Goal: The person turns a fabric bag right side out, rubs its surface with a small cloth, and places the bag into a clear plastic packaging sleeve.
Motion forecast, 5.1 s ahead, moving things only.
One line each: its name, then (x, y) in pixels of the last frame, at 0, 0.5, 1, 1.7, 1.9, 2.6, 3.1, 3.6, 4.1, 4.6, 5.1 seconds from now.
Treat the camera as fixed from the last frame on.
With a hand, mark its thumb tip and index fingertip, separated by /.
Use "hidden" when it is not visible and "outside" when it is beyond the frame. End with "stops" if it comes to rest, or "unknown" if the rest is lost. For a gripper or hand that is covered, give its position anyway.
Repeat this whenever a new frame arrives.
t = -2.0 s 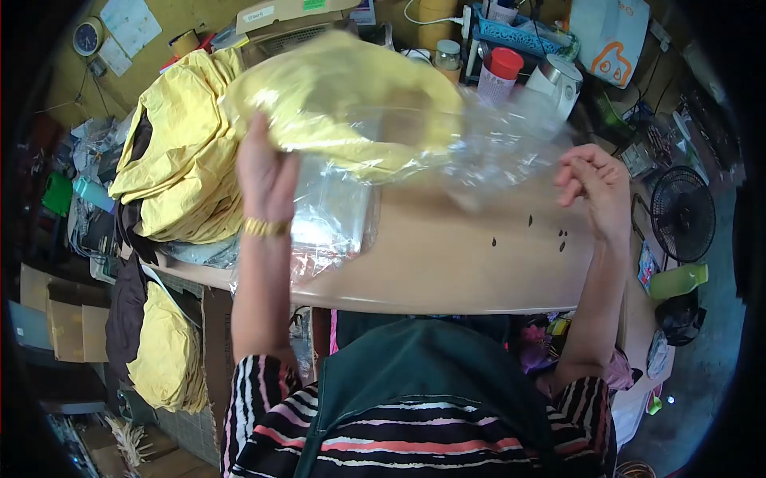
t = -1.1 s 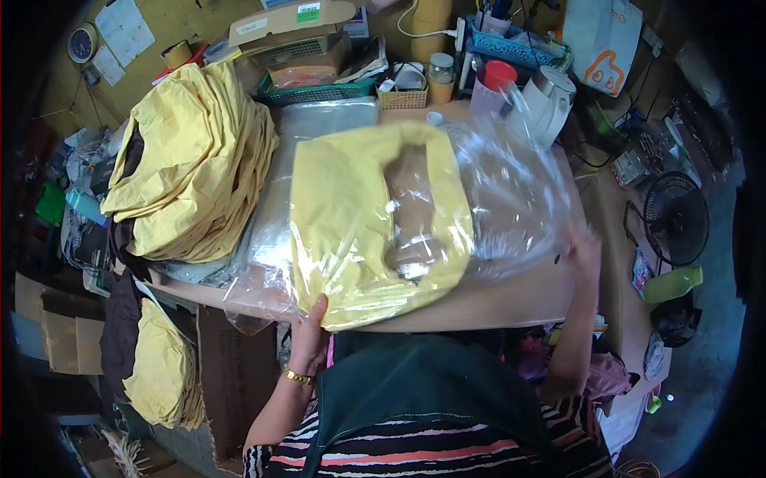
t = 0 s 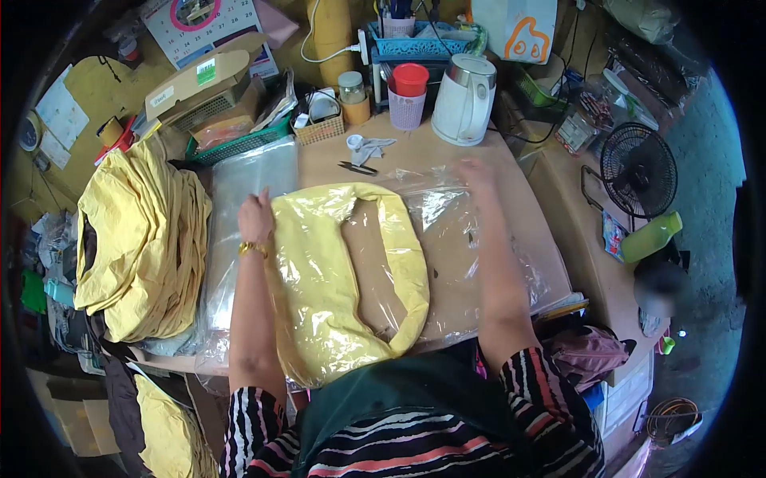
yellow fabric bag: (329, 281) (330, 279) (312, 278) (241, 152) (232, 223) (271, 288) (271, 288) (281, 297) (296, 293) (281, 297) (281, 305)
clear plastic sleeve: (395, 269) (395, 264) (372, 270) (315, 105) (328, 164) (373, 248) (349, 271) (328, 294) (362, 278) (345, 280) (337, 286)
left hand: (266, 189)/(261, 207) (294, 210)/(282, 196) (282, 194)/(288, 197) (140, 180)/(145, 173) (193, 293)/(192, 288) (328, 329)/(323, 307) (442, 301)/(455, 275) (501, 399)/(544, 373) (282, 344)/(269, 339) (282, 345)/(283, 346) (271, 356)/(255, 329)
right hand: (444, 166)/(451, 171) (439, 197)/(444, 170) (495, 266)/(513, 249) outside (577, 93)/(566, 89) (493, 259)/(494, 248) (477, 198)/(469, 187) (328, 295)/(302, 279) (327, 313)/(307, 311) (329, 346)/(290, 335) (313, 361)/(280, 329)

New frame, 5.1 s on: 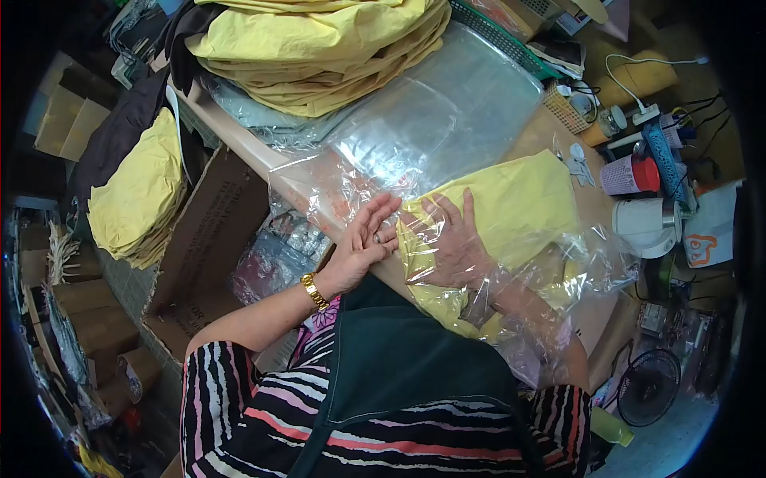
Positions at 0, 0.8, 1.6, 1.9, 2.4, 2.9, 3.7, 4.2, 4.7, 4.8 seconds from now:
yellow fabric bag: (493, 233) (490, 225) (485, 227) (510, 241) hidden (481, 215) (457, 208) (460, 206) (611, 243) (622, 237)
clear plastic sleeve: (517, 257) (495, 242) (497, 240) (521, 246) (617, 190) (500, 241) (496, 242) (501, 240) (652, 218) (663, 203)
left hand: (392, 245)/(389, 198) (400, 248)/(389, 206) (403, 228)/(401, 222) (401, 213)/(420, 188) unknown
right hand: (408, 278)/(405, 219) (495, 168)/(526, 139) (566, 349)/(541, 340) (610, 350)/(612, 343) (700, 324)/(690, 327) (612, 291)/(607, 288) (579, 247)/(608, 240) (570, 299)/(594, 311) unknown

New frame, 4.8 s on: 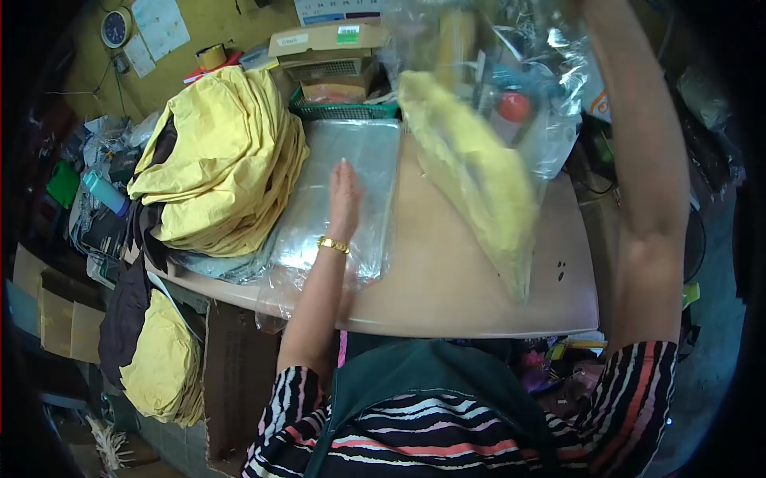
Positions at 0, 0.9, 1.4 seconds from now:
yellow fabric bag: (476, 173) (398, 193) (419, 216)
clear plastic sleeve: (491, 119) (438, 198) (458, 222)
left hand: (343, 162)/(343, 161) (318, 104)/(304, 97) (386, 216)/(363, 183)
right hand: outside (555, 246)/(552, 245) (528, 249)/(527, 235)

